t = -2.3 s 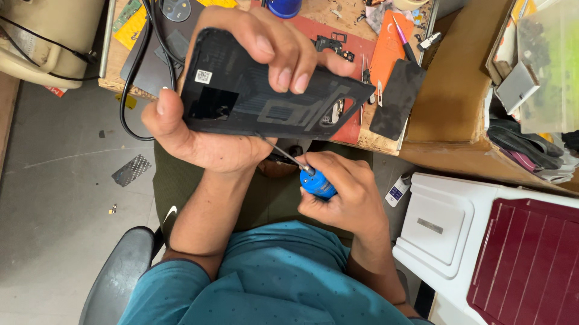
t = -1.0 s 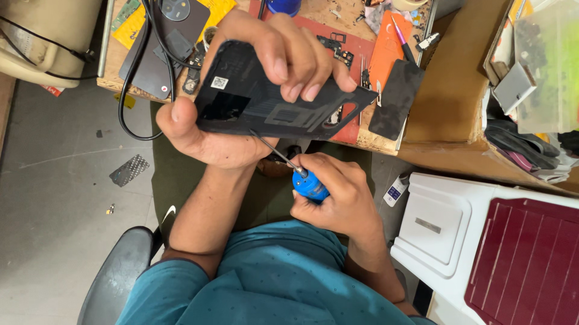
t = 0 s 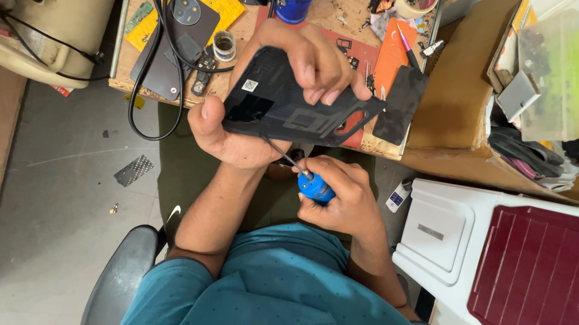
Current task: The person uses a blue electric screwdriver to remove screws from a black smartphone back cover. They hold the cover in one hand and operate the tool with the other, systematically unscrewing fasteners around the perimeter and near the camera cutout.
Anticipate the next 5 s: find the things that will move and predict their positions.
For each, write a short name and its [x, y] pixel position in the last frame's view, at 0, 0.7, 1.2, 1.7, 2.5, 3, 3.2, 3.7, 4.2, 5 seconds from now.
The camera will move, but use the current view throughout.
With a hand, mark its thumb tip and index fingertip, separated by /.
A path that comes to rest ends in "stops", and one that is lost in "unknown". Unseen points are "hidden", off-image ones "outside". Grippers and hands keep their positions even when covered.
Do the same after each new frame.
black smartphone back cover: [297, 102] [297, 109] [300, 110] [296, 108] [402, 118] [405, 56] [343, 34] [300, 32] [300, 37] [325, 47]
blue electric screwdriver: [314, 186] [315, 188] [319, 188] [318, 188] [370, 178] [394, 158] [363, 169] [334, 169] [333, 173] [333, 176]
left hand: [207, 108]/[299, 85] [203, 111]/[300, 90] [209, 108]/[305, 87] [202, 107]/[295, 84] [331, 121]/[352, 107] [330, 73]/[367, 39] [281, 49]/outside [208, 40]/[286, 4] [213, 56]/[294, 29] [235, 25]/[312, 28]
right hand: [306, 191]/[303, 162] [306, 194]/[304, 164] [313, 193]/[309, 165] [311, 195]/[308, 164] [352, 184]/[390, 137] [375, 159]/[404, 116] [345, 171]/[364, 133] [319, 173]/[344, 132] [318, 178]/[350, 151] [318, 179]/[347, 160]

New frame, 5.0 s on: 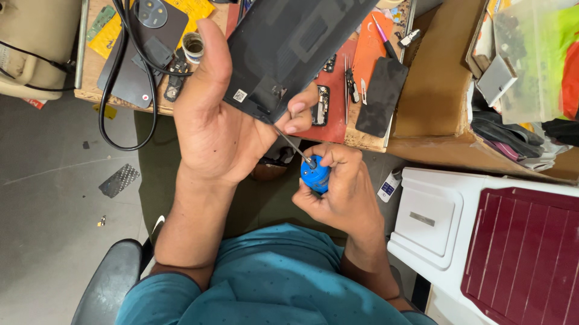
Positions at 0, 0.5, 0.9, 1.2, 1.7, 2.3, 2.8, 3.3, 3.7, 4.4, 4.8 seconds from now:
black smartphone back cover: [291, 43] [287, 39] [288, 39] [297, 40] [311, 45] [307, 48] [305, 43] [309, 45] [307, 45] [316, 49] [320, 49]
left hand: [194, 25]/[277, 24] [195, 24]/[269, 13] [194, 21]/[267, 5] [204, 29]/[284, 27] [222, 34]/[309, 50] [209, 32]/[299, 38] [203, 31]/[291, 45] [204, 39]/[292, 44] [205, 35]/[294, 42] [214, 29]/[311, 55] [215, 29]/[314, 48]

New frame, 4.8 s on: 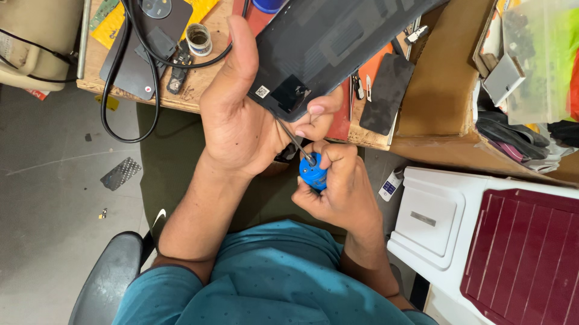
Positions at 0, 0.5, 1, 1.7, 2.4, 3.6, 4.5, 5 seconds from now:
black smartphone back cover: [330, 43] [267, 30] [265, 19] [364, 48] [265, 33] [272, 36] [284, 37] [301, 41]
blue electric screwdriver: [314, 172] [317, 165] [330, 170] [359, 167] [309, 166] [309, 171] [315, 170] [319, 169]
left hand: [224, 20]/[324, 42] [184, 18]/[271, 7] [184, 27]/[244, 0] [301, 70]/[342, 35] [231, 82]/outside [208, 15]/outside [227, 24]/[306, 20] [249, 21]/[323, 24]
right hand: [299, 174]/[326, 158] [300, 169]/[331, 153] [311, 176]/[350, 147] [343, 167]/[361, 126] [295, 171]/[324, 148] [296, 173]/[322, 159] [300, 172]/[325, 157] [307, 170]/[331, 154]

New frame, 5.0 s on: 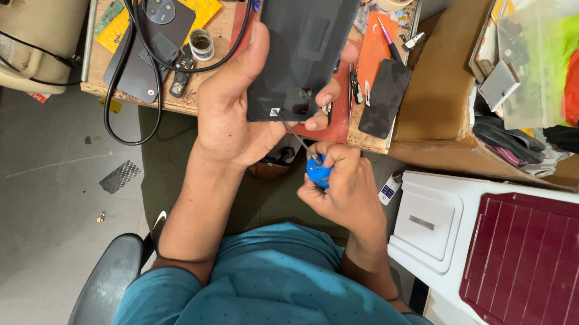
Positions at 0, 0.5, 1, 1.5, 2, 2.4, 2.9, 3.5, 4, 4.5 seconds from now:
black smartphone back cover: [303, 45] [310, 47] [319, 52] [321, 55] [320, 55] [327, 57] [325, 56] [319, 51] [312, 49] [310, 48]
blue electric screwdriver: [319, 171] [319, 172] [321, 172] [318, 174] [323, 174] [321, 176] [320, 176] [319, 176] [315, 178] [311, 180]
left hand: [253, 25]/[324, 28] [262, 27]/[328, 30] [275, 31]/[334, 44] [274, 32]/[338, 54] [275, 33]/[334, 54] [279, 37]/[338, 55] [276, 35]/[342, 49] [265, 37]/[346, 65] [259, 33]/[341, 42] [253, 33]/[336, 28]
right hand: [307, 172]/[332, 156] [308, 174]/[331, 156] [312, 174]/[330, 157] [309, 176]/[328, 160] [316, 173]/[332, 158] [312, 178]/[330, 164] [310, 177]/[331, 162] [307, 178]/[330, 161] [305, 180]/[324, 164] [299, 183]/[320, 167]

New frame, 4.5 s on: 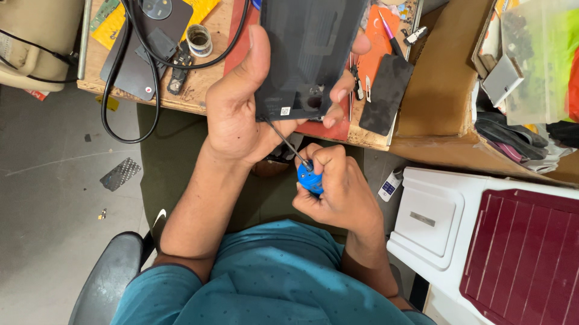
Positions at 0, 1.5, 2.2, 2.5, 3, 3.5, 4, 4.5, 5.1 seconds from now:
black smartphone back cover: [308, 43] [296, 43] [293, 45] [288, 44] [275, 43] [272, 42] [278, 39] [278, 41] [278, 43]
blue electric screwdriver: [310, 178] [303, 183] stops
left hand: [249, 28]/[335, 23] [227, 38]/[329, 23] [220, 33]/[337, 12] [218, 41]/[342, 29] [208, 49]/[323, 23] [199, 54]/[331, 26] [206, 55]/[332, 27] [209, 58]/[332, 31] [209, 60]/[328, 24]
right hand: [299, 181]/[320, 165] [292, 194]/[311, 173] [288, 191]/[310, 171] [287, 194]/[306, 172] [289, 196]/[309, 172] [289, 198]/[304, 176] [290, 189]/[310, 169] [289, 191]/[309, 171] [290, 196]/[309, 173]

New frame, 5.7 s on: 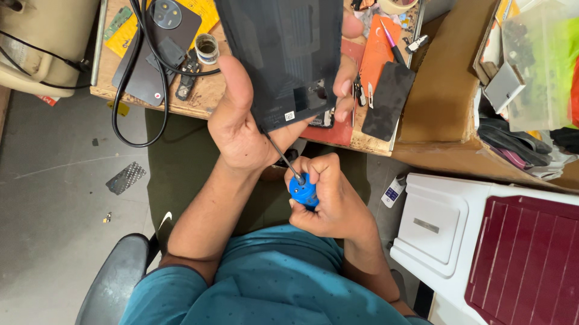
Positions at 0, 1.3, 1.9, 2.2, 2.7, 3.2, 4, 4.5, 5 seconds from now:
black smartphone back cover: [284, 50] [317, 53] [335, 56] [321, 64] [308, 64] [287, 68] [282, 72] stops
blue electric screwdriver: [303, 190] [308, 180] [312, 179] [308, 181] [307, 183] [304, 180] [297, 186] stops
left hand: [216, 67]/[338, 37] [295, 89]/[316, 7] [269, 60]/[364, 51] [262, 58]/[355, 51] [242, 54]/[349, 59] [222, 52]/[314, 35] [217, 83]/[276, 67] [215, 76]/[274, 62] [210, 74]/[274, 60]
right hand: [293, 201]/[312, 179] [296, 190]/[320, 169] [299, 190]/[324, 166] [296, 192]/[320, 167] [296, 194]/[318, 171] [291, 189]/[314, 167] [286, 198]/[308, 174] stops

